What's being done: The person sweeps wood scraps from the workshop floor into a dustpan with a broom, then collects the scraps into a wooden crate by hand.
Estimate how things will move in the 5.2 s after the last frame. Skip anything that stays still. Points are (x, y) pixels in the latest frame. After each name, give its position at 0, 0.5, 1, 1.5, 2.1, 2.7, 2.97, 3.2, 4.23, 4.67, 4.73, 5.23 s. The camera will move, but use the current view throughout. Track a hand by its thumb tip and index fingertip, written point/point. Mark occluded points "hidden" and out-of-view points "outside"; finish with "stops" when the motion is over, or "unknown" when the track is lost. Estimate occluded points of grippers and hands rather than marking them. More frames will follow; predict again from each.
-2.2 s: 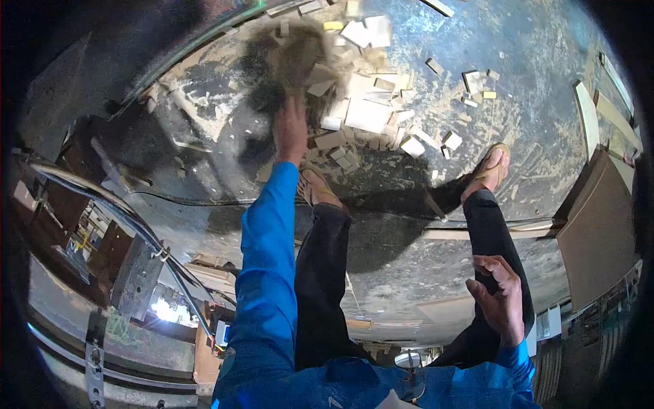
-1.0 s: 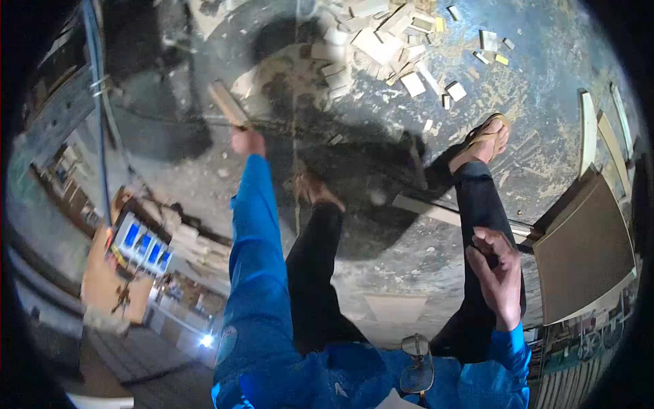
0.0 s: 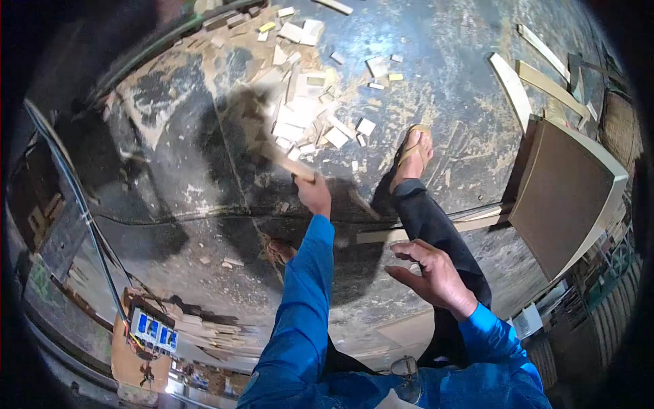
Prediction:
short flat wooden plank: (288, 164) (419, 224) (589, 284) (581, 218) stops
metal dustpan with wooden handle: hidden hidden hidden (579, 77) (579, 77) (579, 77) (579, 77) (579, 77) (578, 72) (572, 32) stops
straw broom with red handle: hidden hidden hidden hidden (557, 121) (557, 121) (557, 121) (557, 121) (557, 121) (558, 127) (557, 123) (578, 107)
left hand: (316, 173)/(308, 178) (402, 281)/(404, 278) (466, 322)/(452, 311) (596, 303)/(581, 302) unknown
right hand: (393, 273)/(397, 250) (414, 271)/(410, 251) (588, 290)/(587, 278) (567, 295)/(559, 283) (521, 355)/(505, 347) (584, 287)/(570, 283) (592, 276)/(577, 272) (591, 266)/(576, 264) (581, 118)/(575, 127) (573, 122)/(575, 134) (574, 121)/(574, 132) (597, 114)/(593, 118)

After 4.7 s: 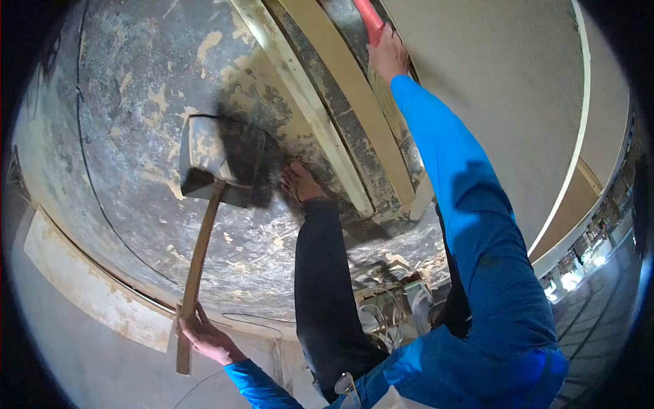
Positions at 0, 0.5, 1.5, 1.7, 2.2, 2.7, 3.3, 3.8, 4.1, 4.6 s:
metal dustpan with wooden handle: (222, 169) (218, 173) hidden hidden (627, 259) (592, 237) (573, 192) (578, 195) (579, 223) (553, 228)
straw broom with red handle: (372, 20) (328, 49) hidden hidden (493, 352) (481, 368) (470, 336) (481, 316) (483, 324) (493, 300)
right hand: (369, 43)/(388, 24) (362, 120)/(376, 106) unknown

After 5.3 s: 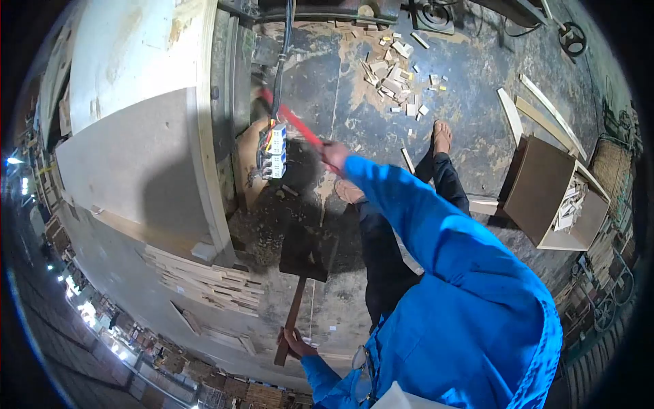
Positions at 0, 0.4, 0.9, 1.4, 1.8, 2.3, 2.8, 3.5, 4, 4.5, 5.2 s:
metal dustpan with wooden handle: (305, 256) (320, 251) (320, 257) (323, 271) (326, 278) (326, 275) (344, 296) (335, 320) (322, 317) (325, 318) (327, 313)
straw broom with red handle: (301, 128) (377, 149) (361, 110) (338, 187) (408, 170) (451, 164) (361, 248) (332, 238) (274, 234) (388, 190) (321, 286)
left hand: (285, 331)/(281, 331) (291, 324)/(286, 324) (295, 327)/(288, 327) (303, 335)/(298, 335) (308, 334)/(303, 334) (309, 330)/(303, 332) (330, 350)/(325, 352) (333, 345)/(330, 346) (326, 348)/(322, 349) (318, 340)/(313, 341) (314, 342)/(309, 342)
right hand: (318, 147)/(318, 154) (406, 223)/(400, 216) (372, 147)/(367, 149) (386, 221)/(382, 218) (445, 235)/(442, 227) (491, 229)/(491, 217) (427, 253)/(421, 244) (376, 281)/(377, 273) (305, 251)/(310, 243) (414, 239)/(417, 226) (366, 300)/(366, 288)

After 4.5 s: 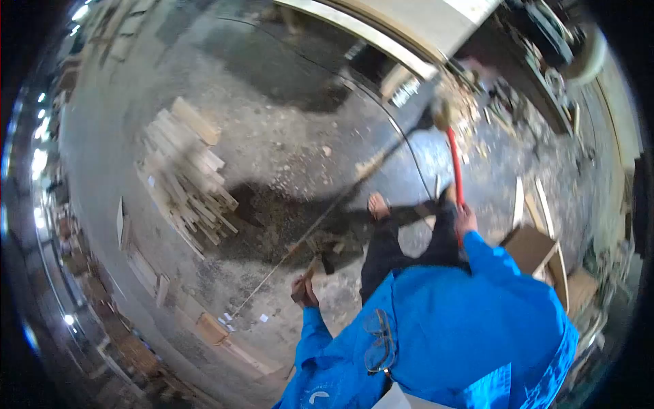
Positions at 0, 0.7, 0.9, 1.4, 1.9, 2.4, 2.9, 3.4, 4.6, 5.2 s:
metal dustpan with wooden handle: (332, 256) (343, 248) (350, 242) (448, 164) (470, 114) (472, 105) (489, 107) (492, 110) (490, 109) (490, 115)
straw broom with red handle: (455, 162) (379, 199) (433, 186) (537, 180) (535, 161) (526, 150) (508, 143) (518, 157) (499, 143) (494, 175)
pile of small wood scraps: (465, 115) (465, 115) (465, 115) (465, 115) (465, 115) (465, 115) (467, 124) (482, 126) (475, 125) (469, 125)
left hand: (307, 279)/(302, 278) (309, 274)/(304, 272) (316, 261)/(309, 259) (418, 169)/(412, 166) (457, 101)/(447, 101) (464, 88)/(455, 86) (486, 94)/(479, 90) (487, 91)/(482, 88) (480, 97)/(480, 94) (481, 103)/(481, 99)
right hand: (455, 206)/(458, 201) (410, 231)/(408, 225) (457, 231)/(456, 223) (543, 231)/(546, 224) (543, 190)/(542, 189) (528, 178)/(530, 173) (513, 174)/(511, 172) (524, 196)/(522, 191) (503, 177)/(502, 174) (500, 208)/(496, 209)

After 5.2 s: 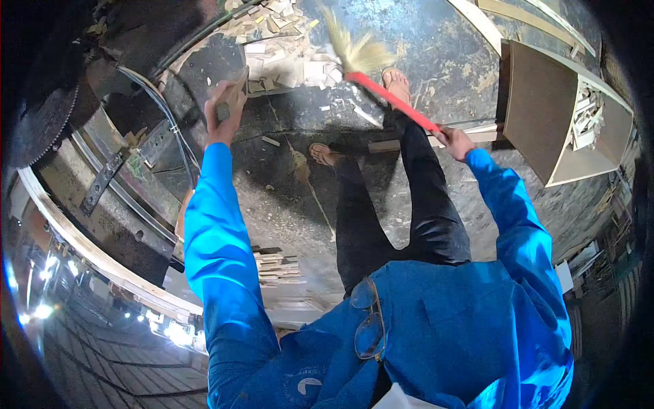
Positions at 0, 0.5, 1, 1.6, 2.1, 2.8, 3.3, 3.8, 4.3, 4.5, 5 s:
metal dustpan with wooden handle: (272, 67) (284, 75) (296, 80) (287, 77) (286, 74) (294, 75) (296, 80) (298, 85) (295, 87) (290, 84) (284, 82)
straw broom with red handle: (386, 96) (343, 106) (413, 58) (359, 45) stops
small narrow wooden stick: (368, 117) (368, 117) (368, 117) (368, 117) (368, 117) (368, 117) (368, 117) (368, 117) (378, 101) (366, 77) (327, 59)
pile of small wood scraps: (294, 65) (318, 67) (322, 73) (308, 76) stops
left hand: (240, 96)/(233, 88) (246, 104)/(239, 99) (257, 120)/(250, 115) (253, 124)/(247, 119) (254, 124)/(247, 118) (255, 124)/(250, 118) (257, 126)/(253, 121) (257, 128)/(253, 124) stops
right hand: (435, 134)/(435, 126) (401, 136)/(398, 132) (454, 116)/(457, 102) (343, 72)/(340, 66) (335, 52)/(348, 44) (334, 77)/(339, 68) (340, 93)/(341, 84) (345, 85)/(354, 78) (370, 104)/(374, 105) (359, 85)/(364, 86) (330, 68)/(335, 65)

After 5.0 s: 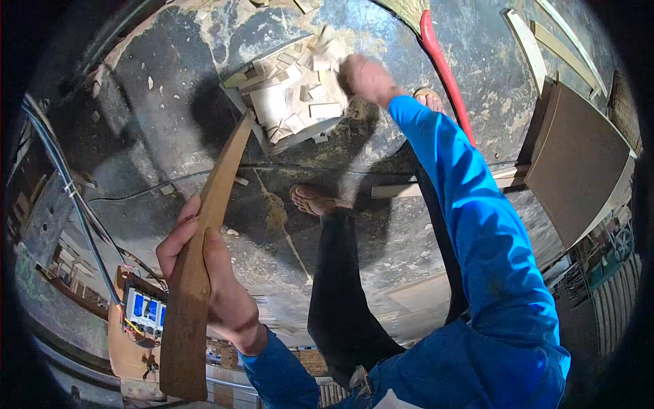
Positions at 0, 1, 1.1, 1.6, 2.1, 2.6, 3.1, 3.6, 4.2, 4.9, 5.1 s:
metal dustpan with wooden handle: (276, 97) (264, 91) (265, 89) (221, 67) (201, 44) (197, 56) (223, 46) (232, 46) (227, 55) (234, 60) (231, 55)
small narrow wooden stick: (340, 59) (340, 55) (342, 37) outside outside (342, 3) (316, 8) (342, 5) (305, 23) (359, 45) (305, 39)
pile of small wood scraps: (296, 87) (288, 88) (283, 81) (228, 60) (226, 37) (246, 38) (246, 38) (246, 38) (249, 49) (247, 52) (248, 45)
left hand: (209, 232)/(191, 222) (213, 197)/(200, 192) (202, 189)/(192, 186) (147, 183)/(149, 182) (116, 109)/(116, 110) (128, 130)/(124, 130) (155, 103)/(150, 104) (159, 105)/(153, 108) (158, 110)/(153, 113) stops
right hand: (344, 75)/(352, 71) (354, 69)/(360, 62) (349, 55)/(355, 49) outside outside (351, 26)/(352, 15) (327, 24)/(329, 15) (341, 25)/(345, 19) (321, 40)/(325, 30) (350, 64)/(361, 59) (322, 54)/(328, 50)

